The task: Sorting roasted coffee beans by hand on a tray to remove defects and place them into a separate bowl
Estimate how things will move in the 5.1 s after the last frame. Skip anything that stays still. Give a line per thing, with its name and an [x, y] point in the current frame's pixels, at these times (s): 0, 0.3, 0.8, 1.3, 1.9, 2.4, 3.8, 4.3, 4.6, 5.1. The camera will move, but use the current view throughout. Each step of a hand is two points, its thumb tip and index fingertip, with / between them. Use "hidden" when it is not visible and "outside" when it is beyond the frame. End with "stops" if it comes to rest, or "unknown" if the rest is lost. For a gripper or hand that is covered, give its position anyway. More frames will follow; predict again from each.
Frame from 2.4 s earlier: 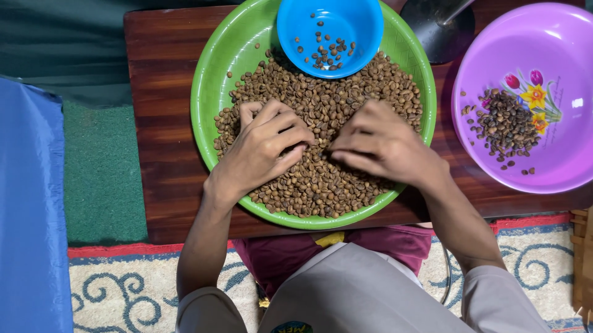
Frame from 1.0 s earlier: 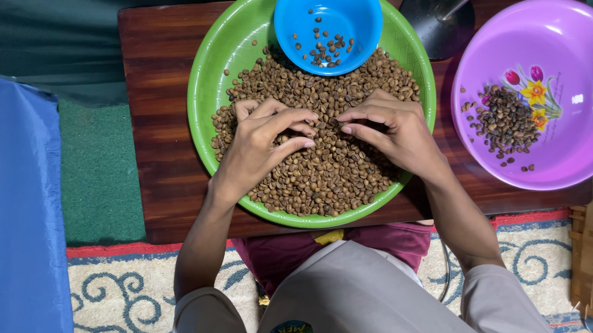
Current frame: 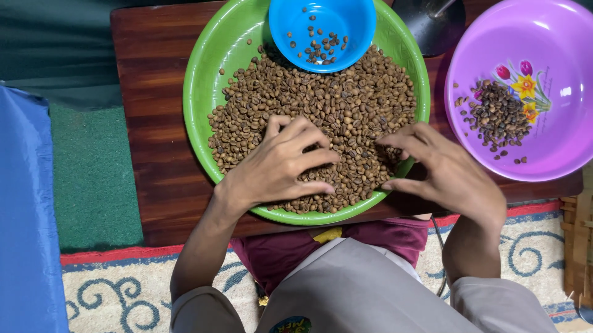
brown coffee bean: hidden hidden hidden hidden hidden hidden [327, 137] [333, 139] [333, 144] [341, 148]
left hand: [335, 194]/[336, 161] [334, 192]/[331, 171] [317, 151]/[320, 145] [312, 180]/[314, 175] [307, 186]/[306, 177] [314, 172]/[313, 165] [308, 147]/[315, 135] [313, 143]/[316, 136] stops
right hand: [386, 189]/[377, 139] [361, 180]/[353, 160] [337, 210]/[339, 180] [340, 173]/[336, 156] [343, 157]/[337, 148] [336, 175]/[339, 166] [332, 143]/[329, 137] [337, 143]/[336, 132] [337, 147]/[336, 137] [335, 155]/[343, 144]

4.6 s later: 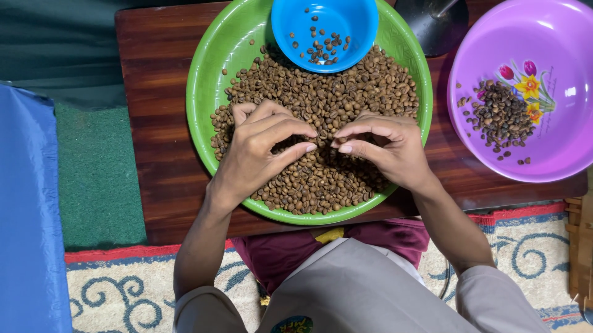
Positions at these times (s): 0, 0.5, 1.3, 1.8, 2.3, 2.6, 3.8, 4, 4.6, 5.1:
left hand: [314, 143]/[316, 136] [316, 144]/[318, 137] [324, 162]/[330, 145] [353, 173]/[368, 155] [344, 160]/[345, 159] [327, 154]/[330, 149] [330, 131]/[333, 129] [318, 135]/[322, 131] [319, 180]/[322, 154] [324, 169]/[321, 158]
right hand: [339, 146]/[338, 137] [337, 154]/[345, 143] [394, 171]/[398, 124] [390, 181]/[390, 145] [358, 159]/[353, 146] [388, 136]/[391, 121] [363, 147]/[359, 135] [373, 147]/[370, 133] [361, 108]/[362, 88] [365, 129]/[361, 108]

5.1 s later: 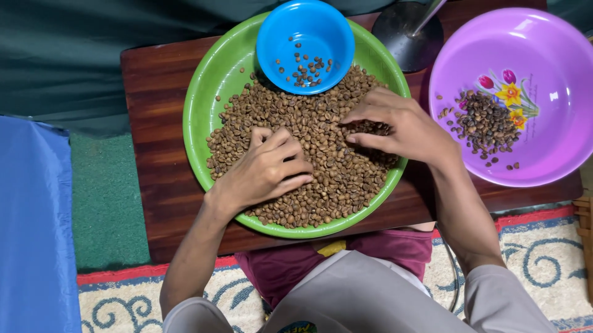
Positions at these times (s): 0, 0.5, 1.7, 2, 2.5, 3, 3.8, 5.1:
light brown coffee bean: hidden [302, 134] [303, 154] [304, 154] [305, 153] [308, 154] [307, 162] [303, 62]
left hand: [312, 181]/[309, 171] [300, 144]/[301, 128] [310, 160]/[305, 149] [310, 159]/[305, 150] [307, 159]/[305, 149] [308, 156]/[312, 150] [307, 159]/[315, 160] [305, 69]/[306, 63]
right hand: [346, 143]/[342, 123] [347, 128]/[340, 122] [339, 164]/[337, 156] [333, 157]/[330, 149] [339, 150]/[336, 156] [342, 145]/[334, 151] [340, 144]/[332, 152] [349, 76]/[344, 70]

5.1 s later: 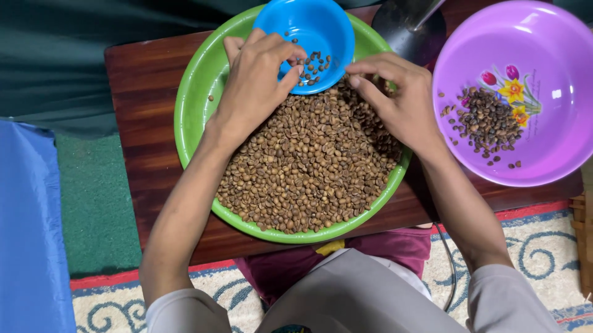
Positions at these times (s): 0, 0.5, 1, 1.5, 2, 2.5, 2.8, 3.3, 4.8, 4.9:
left hand: [303, 69]/[304, 63] [337, 135]/[345, 117] [310, 150]/[318, 143] [344, 161]/[358, 156] [315, 148]/[328, 151] [318, 126]/[325, 127] [313, 141]/[325, 136] [307, 140]/[324, 132] [306, 148]/[310, 141] [305, 149]/[308, 142]
right hand: [351, 78]/[345, 71] [367, 140]/[361, 115] [366, 138]/[340, 129] [369, 164]/[363, 139] [349, 167]/[327, 159] [360, 135]/[350, 120] [335, 145]/[325, 138] [363, 134]/[359, 120] [356, 173]/[352, 165] [357, 166]/[356, 155]

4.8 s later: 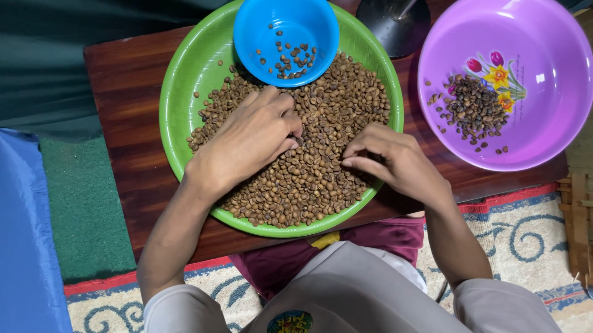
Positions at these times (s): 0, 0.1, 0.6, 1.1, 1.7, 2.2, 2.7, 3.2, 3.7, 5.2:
dark brown coffee bean: hidden hidden hidden hidden hidden [322, 122] [320, 129] [317, 130] [322, 137] hidden
left hand: [295, 143]/[298, 136] [293, 143]/[297, 137] [301, 136]/[310, 134] [290, 139]/[291, 135] [282, 144]/[285, 138] [286, 137]/[289, 136] [288, 135]/[291, 136] [288, 137]/[292, 137] [287, 135]/[290, 137] [273, 132]/[277, 117]
right hand: [345, 165]/[341, 157] [345, 158]/[345, 148] [355, 139]/[352, 131] [313, 144]/[307, 135] [303, 151]/[297, 139] [316, 130]/[311, 121] [320, 136]/[313, 124] [318, 136]/[311, 125] [318, 137]/[319, 136] [347, 119]/[341, 105]

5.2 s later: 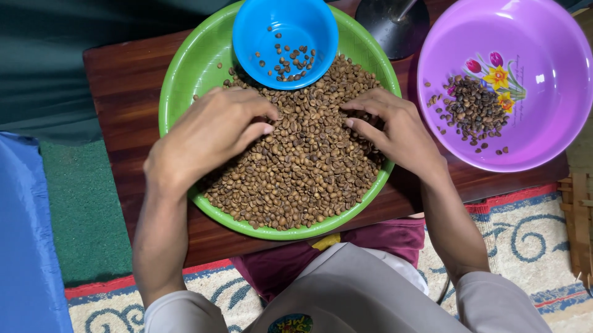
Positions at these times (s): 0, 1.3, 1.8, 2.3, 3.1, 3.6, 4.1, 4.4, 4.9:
left hand: [274, 136]/[277, 120] [298, 142]/[310, 142] [309, 143]/[308, 136] [316, 145]/[321, 128] [311, 152]/[319, 139] [306, 133]/[309, 131] [281, 121]/[305, 113] [280, 123]/[302, 121] [280, 116]/[307, 107]
right hand: [347, 122]/[341, 108] [357, 117]/[341, 92] [360, 134]/[353, 117] [389, 177]/[382, 146] [335, 145]/[326, 124] [364, 102]/[348, 90] [328, 132]/[313, 115] [363, 104]/[335, 100] [319, 101]/[313, 86]

